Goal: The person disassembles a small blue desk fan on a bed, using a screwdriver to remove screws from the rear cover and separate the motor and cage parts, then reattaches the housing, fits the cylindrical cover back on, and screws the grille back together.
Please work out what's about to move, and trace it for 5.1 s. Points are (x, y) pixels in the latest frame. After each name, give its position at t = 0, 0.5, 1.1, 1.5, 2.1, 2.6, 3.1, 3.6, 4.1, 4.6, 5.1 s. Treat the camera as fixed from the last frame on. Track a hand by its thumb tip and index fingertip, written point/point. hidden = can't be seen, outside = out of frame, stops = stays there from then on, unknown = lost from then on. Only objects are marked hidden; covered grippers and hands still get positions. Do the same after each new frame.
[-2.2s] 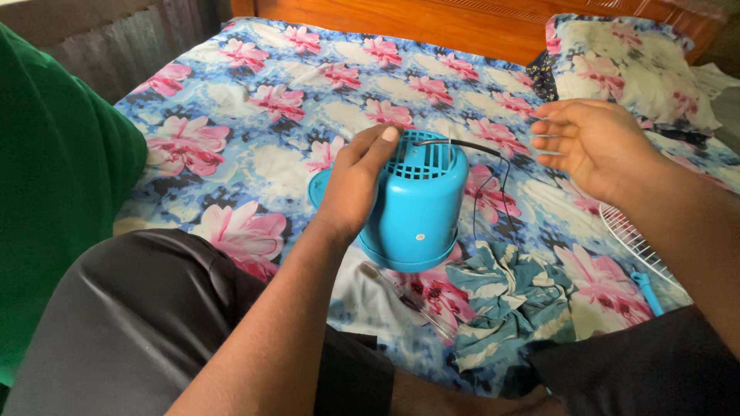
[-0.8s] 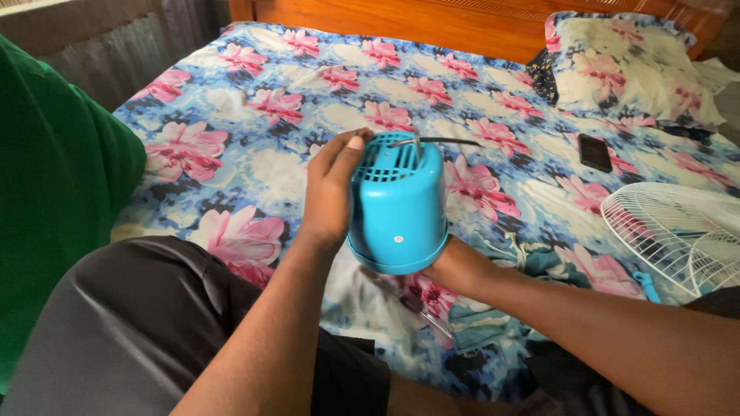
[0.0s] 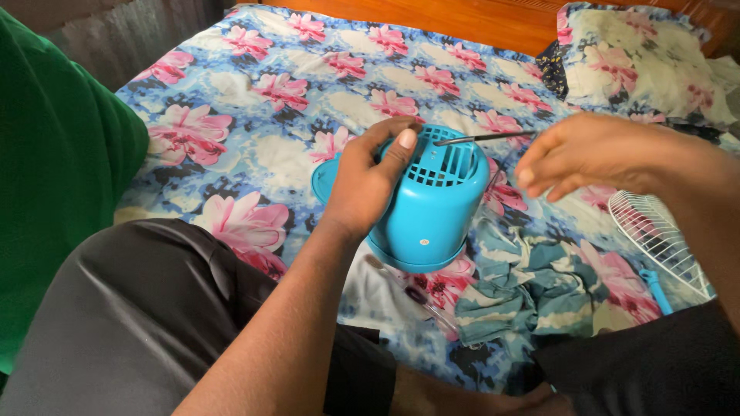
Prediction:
blue fan motor housing: (430, 200) (435, 199) (445, 205) stops
small metal screw: hidden hidden (475, 144) (466, 151) (465, 157) (470, 161) (468, 163) (469, 164) hidden hidden hidden
left hand: (411, 137)/(418, 129) (415, 131)/(416, 130) (437, 134)/(428, 135) (437, 150)/(425, 134) (462, 160)/(445, 137) (461, 161)/(440, 141) (456, 158)/(436, 139) (463, 160)/(439, 138) (465, 162)/(437, 141) (465, 161)/(435, 143) (465, 158)/(437, 135)
right hand: (523, 175)/(524, 181) (589, 117)/(585, 118) (481, 145)/(474, 131) (473, 158)/(468, 145) (476, 161)/(468, 149) (483, 163)/(472, 151) (475, 167)/(467, 154) (479, 169)/(472, 157) (472, 172)/(480, 168) (477, 163)/(473, 157) (472, 166)/(468, 160)

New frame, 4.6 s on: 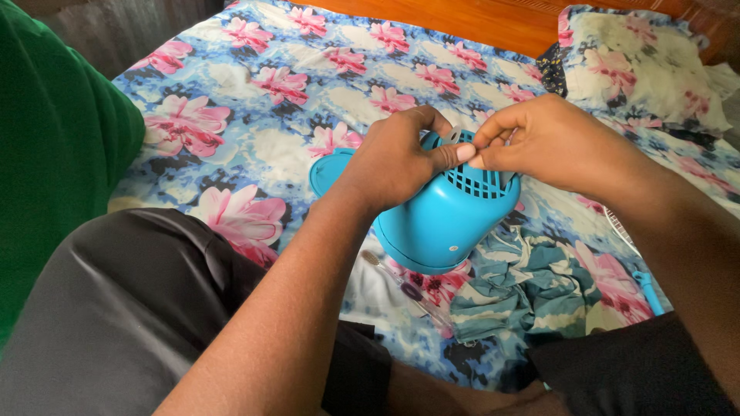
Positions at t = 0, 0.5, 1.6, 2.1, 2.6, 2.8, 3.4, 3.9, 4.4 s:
blue fan motor housing: (451, 208) (450, 206) (452, 209) (460, 207) (461, 213) (462, 212) (408, 189) (411, 192) (436, 204)
clear-handled screwdriver: hidden hidden hidden hidden hidden hidden hidden (563, 126) (536, 76)
small metal screw: hidden hidden hidden (480, 156) (448, 147) (435, 143) (399, 133) (408, 135) (451, 148)
left hand: (469, 158)/(439, 139) (469, 155)/(441, 132) (474, 155)/(444, 134) (465, 140)/(457, 128) (470, 147)/(457, 139) (471, 146)/(457, 138) (386, 125)/(384, 127) (399, 133)/(392, 125) (442, 146)/(432, 133)
right hand: (481, 160)/(476, 154) (475, 163)/(471, 157) (473, 160)/(467, 144) (492, 158)/(479, 150) (494, 166)/(493, 157) (485, 165)/(493, 159) (515, 205)/(509, 201) (567, 116)/(558, 120) (568, 37)/(565, 23)

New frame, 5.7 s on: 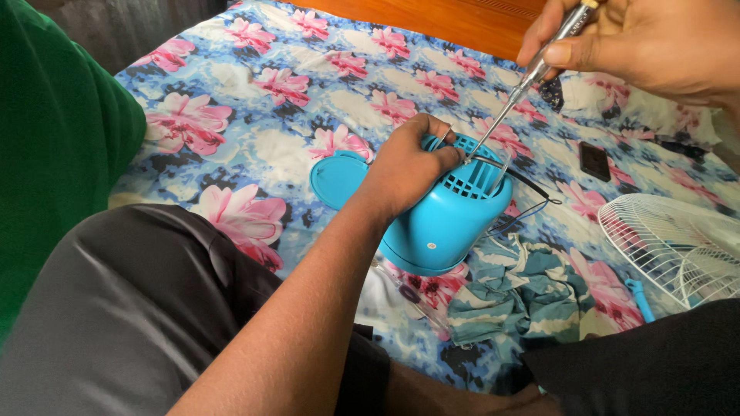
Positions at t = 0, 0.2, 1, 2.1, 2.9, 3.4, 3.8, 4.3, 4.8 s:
clear-handled screwdriver: (527, 79) (516, 73) (511, 76) (519, 97) (522, 106) (518, 130) (522, 143) (521, 149) (541, 144)
left hand: (459, 157)/(448, 142) (458, 161)/(447, 144) (458, 161)/(444, 142) (459, 164)/(449, 144) (462, 161)/(449, 142) (461, 163)/(449, 145) (463, 166)/(453, 147) (468, 165)/(457, 148) (472, 172)/(460, 152)
right hand: (544, 51)/(532, 46) (527, 49)/(516, 49) (525, 47)/(515, 47) (530, 93)/(534, 68) (507, 116)/(513, 101) (520, 128)/(529, 125) (526, 135)/(540, 131) (520, 153)/(535, 159) (538, 159)/(534, 147)

